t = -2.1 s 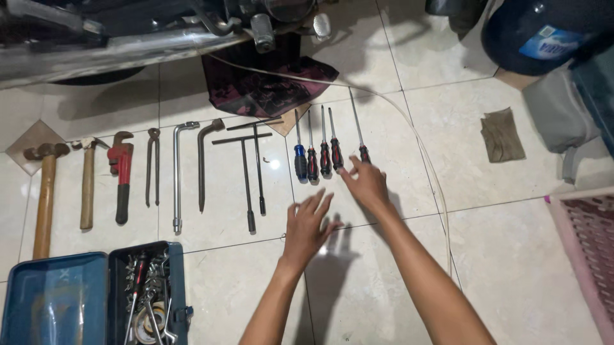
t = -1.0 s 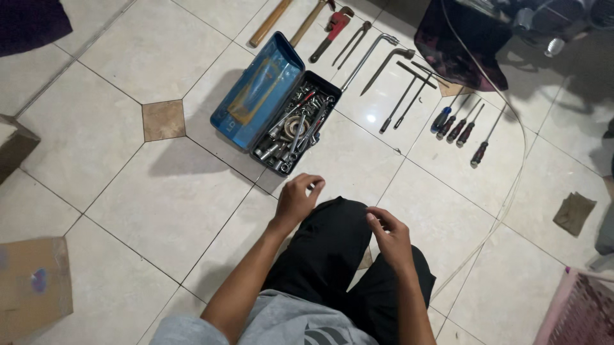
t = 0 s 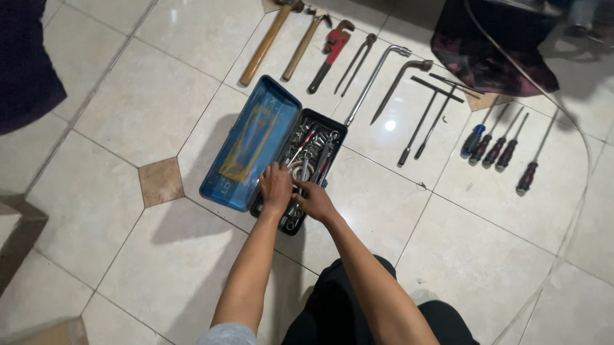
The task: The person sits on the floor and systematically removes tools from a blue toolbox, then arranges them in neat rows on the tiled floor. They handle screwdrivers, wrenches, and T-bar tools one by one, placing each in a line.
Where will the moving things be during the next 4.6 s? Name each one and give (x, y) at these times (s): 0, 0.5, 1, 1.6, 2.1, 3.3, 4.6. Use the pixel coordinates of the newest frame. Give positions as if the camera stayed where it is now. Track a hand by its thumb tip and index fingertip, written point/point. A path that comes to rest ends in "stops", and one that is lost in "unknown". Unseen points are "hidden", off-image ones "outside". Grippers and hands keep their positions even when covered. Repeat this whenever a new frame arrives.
red and black screwdriver: (303, 149) (331, 178) (462, 327) (505, 333) (500, 303) (523, 173) (516, 138)
long red and black screwdriver: (536, 157) (536, 157) (536, 157) (536, 157) (536, 157) (536, 157) (518, 155)
left hand: (286, 172)/(284, 170) (303, 218)/(307, 215) outside/(442, 342) outside (562, 339)/(563, 323) (537, 204)/(536, 192) (498, 180)/(512, 164)
right hand: (293, 195)/(295, 180) (396, 236)/(396, 215) outside/(507, 343) outside outside (524, 200)/(523, 192) (505, 181)/(524, 167)

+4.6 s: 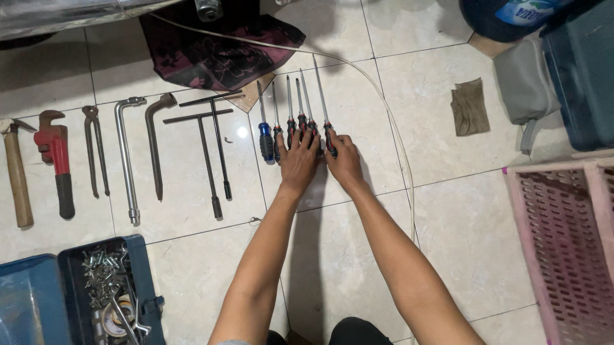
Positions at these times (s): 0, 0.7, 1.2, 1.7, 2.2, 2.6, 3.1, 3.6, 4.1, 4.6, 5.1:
long red and black screwdriver: (325, 115) (334, 89) stops
large chrome offset ring wrench: hidden hidden hidden hidden hidden (65, 340) (92, 314) (102, 305) (109, 297) (113, 309) outside
left hand: (318, 157)/(317, 135) (333, 249)/(332, 242) outside outside outside outside (112, 322)/(98, 313) (125, 312)/(116, 309) (131, 316)/(114, 307) (110, 326)/(99, 313) outside
right hand: (326, 152)/(331, 129) (332, 227)/(334, 209) outside outside outside outside (117, 288)/(93, 287) (128, 290)/(105, 284) (128, 307)/(114, 289) (136, 312)/(128, 291) (138, 313)/(142, 305)

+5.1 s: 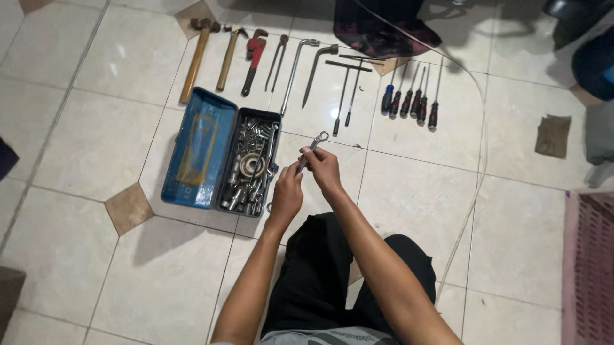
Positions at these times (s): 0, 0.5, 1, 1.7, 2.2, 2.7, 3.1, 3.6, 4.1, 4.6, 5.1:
large chrome offset ring wrench: (298, 170) (410, 218) (428, 223) (397, 218) (407, 213) (406, 213) (402, 220) (405, 220) (403, 217) (411, 218) (397, 213)
left hand: (299, 174)/(299, 163) (397, 247)/(400, 244) (377, 228)/(385, 218) (333, 205)/(338, 200) (349, 202)/(351, 196) (348, 193)/(356, 200) (341, 196)/(346, 206) (346, 205)/(350, 197) (349, 199)/(352, 196) (358, 201)/(357, 203) (375, 168)/(377, 174)
right hand: (305, 150)/(300, 152) (426, 190)/(412, 189) (475, 217)/(454, 209) (451, 219)/(442, 209) (472, 214)/(464, 215) (466, 217)/(456, 227) (460, 225)/(452, 228) (462, 231)/(462, 223) (460, 229)/(454, 220) (467, 223)/(454, 228) (420, 235)/(401, 242)

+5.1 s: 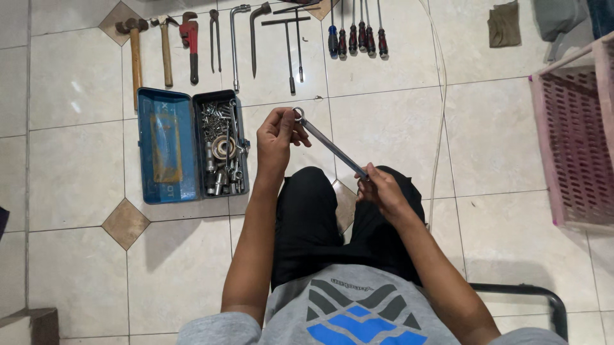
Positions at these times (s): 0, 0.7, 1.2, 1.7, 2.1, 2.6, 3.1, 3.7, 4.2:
large chrome offset ring wrench: (334, 149) (344, 139) (359, 138) (381, 143) (395, 131) (404, 106) (399, 76) (391, 57) (386, 39)
left hand: (290, 111)/(300, 117) (285, 136)/(296, 126) (306, 138)/(317, 136) (345, 170)/(350, 163) (365, 161)/(370, 154) (389, 140)/(397, 142) (388, 83)/(386, 79) (394, 62)/(392, 53) (396, 52)/(390, 46)
right hand: (371, 163)/(357, 177) (392, 141)/(393, 132) (405, 132)/(413, 120) (407, 121)/(411, 110) (403, 128)/(397, 122) (398, 112)/(397, 106) (398, 82)/(401, 77) (396, 84)/(397, 76) (393, 57)/(394, 52)

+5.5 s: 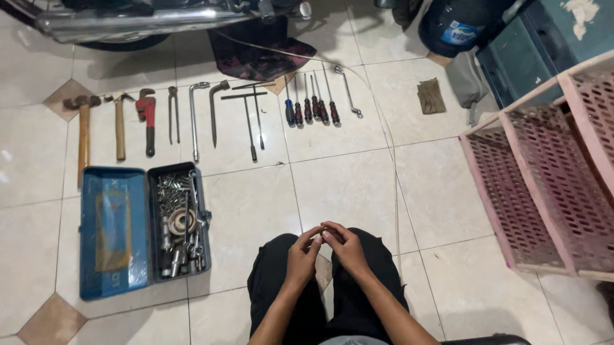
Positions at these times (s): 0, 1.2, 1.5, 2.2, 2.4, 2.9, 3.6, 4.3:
smaller chrome offset ring wrench: hidden (158, 220) (166, 223) (166, 238) (227, 214) (322, 235) (320, 218) (318, 214)
left hand: (321, 239)/(322, 228) (159, 252)/(154, 245) (171, 254)/(161, 248) (186, 269)/(181, 255) (240, 274)/(234, 256) (308, 210)/(313, 204) (273, 220)/(276, 214) (272, 216)/(275, 214)
right hand: (326, 235)/(324, 226) (163, 251)/(154, 241) (168, 252)/(155, 239) (178, 244)/(175, 239) (228, 219)/(219, 223) (324, 237)/(314, 245) (361, 219)/(353, 210) (360, 208)/(356, 205)

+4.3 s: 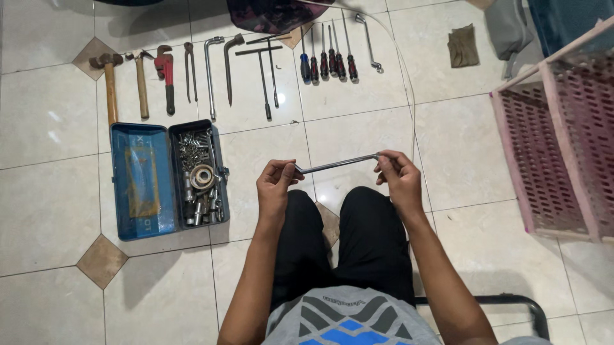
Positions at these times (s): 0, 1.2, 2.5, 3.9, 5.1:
large chrome offset ring wrench: (368, 42) (368, 42) (368, 42) (372, 69) (363, 52)
smaller chrome offset ring wrench: (338, 164) (339, 128) (359, 130) (365, 67) (361, 56)
left hand: (292, 165)/(295, 164) (289, 137)/(290, 134) (362, 96)/(345, 71) (367, 79)/(367, 61) (366, 122)/(361, 107)
right hand: (381, 158)/(377, 156) (383, 119)/(383, 116) (377, 156)/(365, 155) (376, 75)/(376, 72) (375, 114)/(383, 105)

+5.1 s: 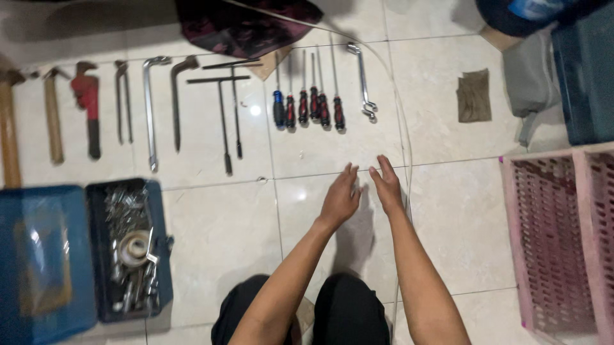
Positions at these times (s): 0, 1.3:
left hand: (360, 187)/(356, 166) (116, 273)/(116, 266)
right hand: (371, 168)/(380, 155) (119, 278)/(116, 272)

